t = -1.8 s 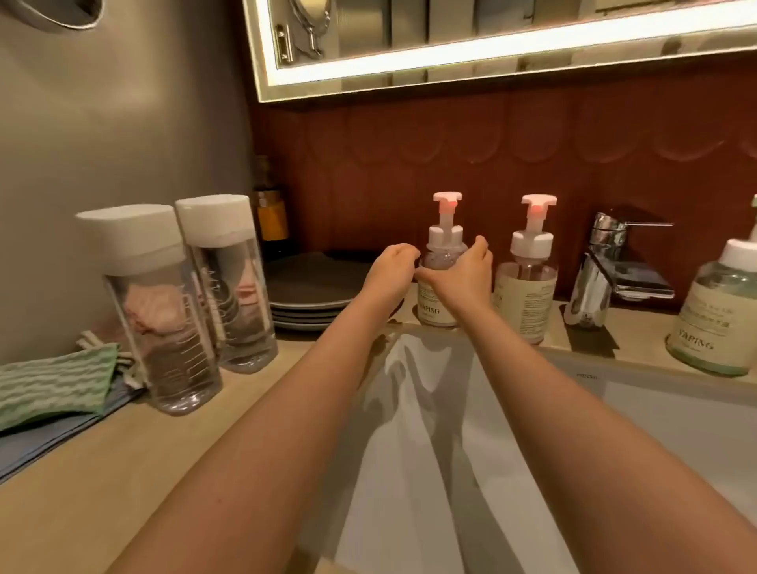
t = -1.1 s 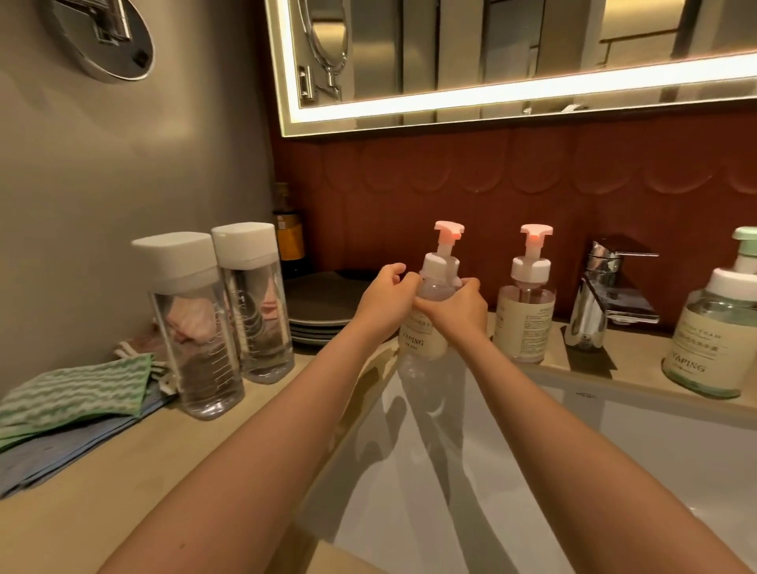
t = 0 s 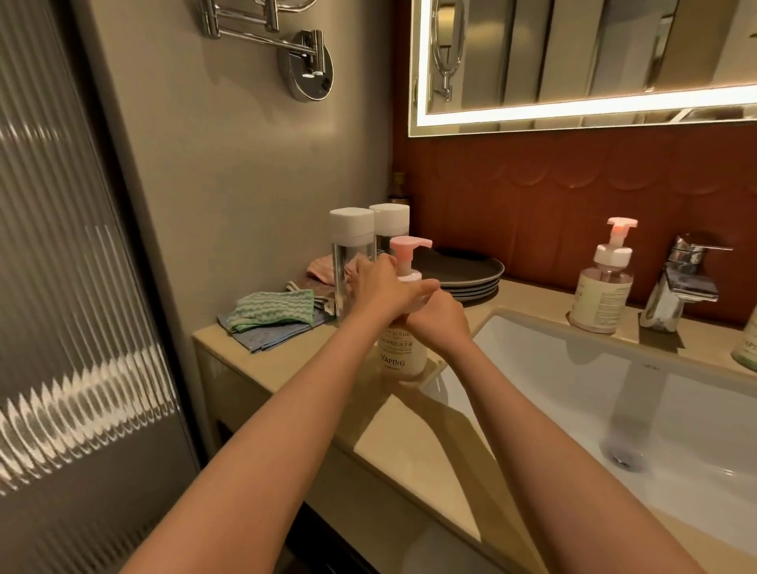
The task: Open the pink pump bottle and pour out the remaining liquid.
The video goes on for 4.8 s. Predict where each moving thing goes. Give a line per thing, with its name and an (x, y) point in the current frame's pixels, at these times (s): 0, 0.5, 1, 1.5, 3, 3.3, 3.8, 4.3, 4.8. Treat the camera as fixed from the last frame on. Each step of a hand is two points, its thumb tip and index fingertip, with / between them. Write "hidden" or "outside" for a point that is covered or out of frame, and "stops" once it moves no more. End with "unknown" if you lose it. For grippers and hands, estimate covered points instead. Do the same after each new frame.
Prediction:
pink and white pump head: (406, 259) (405, 260) (413, 259) (391, 232) (346, 356) stops
large clear square bottle: (351, 266) (351, 266) (351, 266) (351, 266) (351, 266) (356, 284) (329, 233) (358, 281) (438, 369)
white square bottle cap: (351, 222) (351, 222) (351, 222) (351, 222) (351, 222) (353, 223) (327, 154) (355, 165) (442, 268)
left hand: (437, 276)/(395, 266) (419, 272)/(401, 253) (429, 273)/(398, 251) (420, 236)/(393, 229) (370, 249)/(324, 240) (379, 249)/(342, 240) (358, 185)/(315, 175) (380, 224)/(352, 194) (470, 281)/(448, 244)
right hand: (381, 314)/(402, 293) (379, 316)/(431, 281) (381, 317)/(431, 282) (384, 318)/(433, 283) (396, 244)/(411, 245) (402, 242)/(397, 253) (394, 210)/(392, 193) (347, 263)/(367, 223) (418, 349)/(450, 302)

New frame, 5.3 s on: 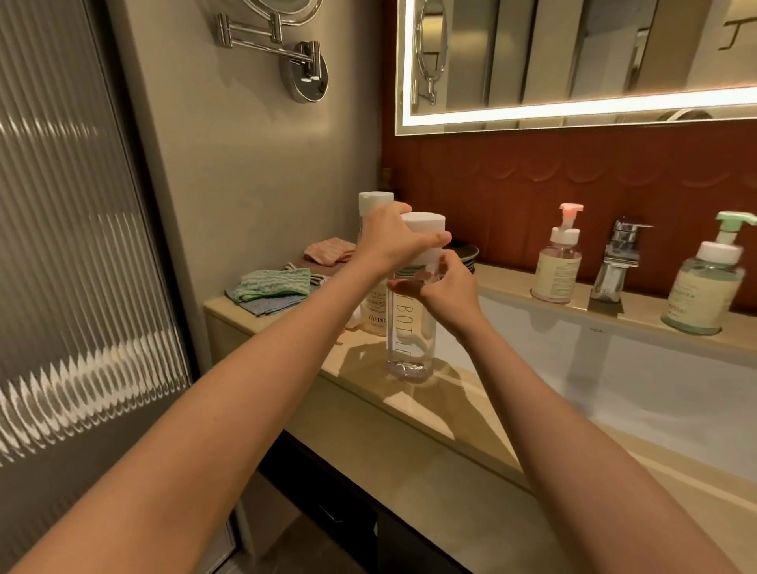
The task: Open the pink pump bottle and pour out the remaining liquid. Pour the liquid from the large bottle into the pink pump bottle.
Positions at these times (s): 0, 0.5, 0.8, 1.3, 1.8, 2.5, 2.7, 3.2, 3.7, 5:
pink soap bottle with cream label: (376, 305) (376, 305) (376, 305) (376, 305) (376, 305) (376, 305) (388, 295) (392, 300) stops
large clear square bottle: (412, 314) (415, 311) (420, 308) (421, 302) (418, 300) (451, 286) (454, 286) (449, 276) (444, 264) (447, 257)
white square bottle cap: (423, 227) (426, 226) (426, 226) (401, 196) (362, 303) (361, 338) stops
left hand: (448, 231)/(411, 206) (446, 225)/(442, 218) (445, 217)/(437, 199) (425, 181)/(385, 195) (394, 310)/(362, 295) (388, 298)/(352, 254) (416, 267)/(361, 240) (414, 273)/(379, 253) stops
right hand: (388, 281)/(419, 256) (390, 277)/(424, 255) (394, 276)/(427, 252) (396, 274)/(430, 250) (393, 273)/(429, 250) (429, 266)/(461, 240) (427, 274)/(454, 247) (422, 278)/(441, 244) (426, 275)/(432, 235) (435, 271)/(432, 235)

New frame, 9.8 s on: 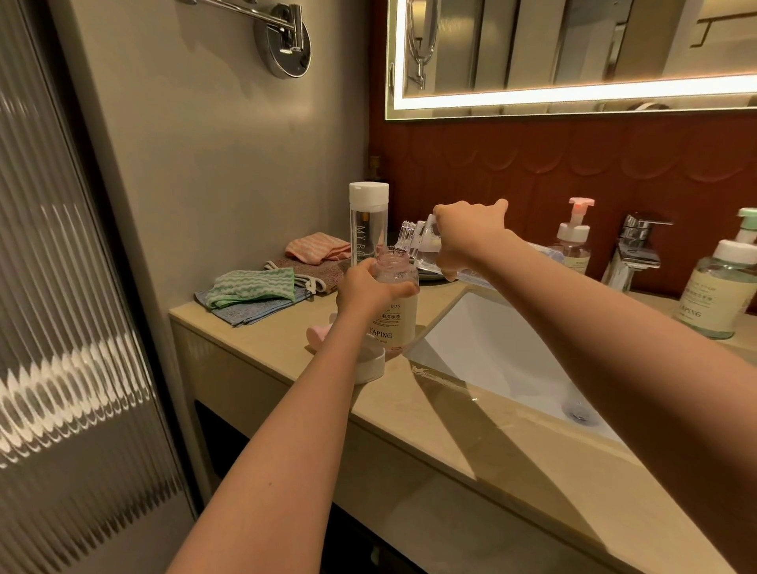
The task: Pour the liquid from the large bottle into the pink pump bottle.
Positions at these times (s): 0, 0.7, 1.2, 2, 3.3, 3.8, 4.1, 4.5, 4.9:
left hand: (416, 278)/(376, 258) (417, 279)/(382, 261) (417, 279)/(382, 261) (417, 280)/(374, 258) (417, 279)/(383, 262) (417, 279)/(388, 263) stops
right hand: (450, 268)/(440, 236) (443, 264)/(440, 235) (448, 266)/(439, 236) (446, 258)/(438, 231) (445, 246)/(438, 229) (449, 251)/(438, 227) stops

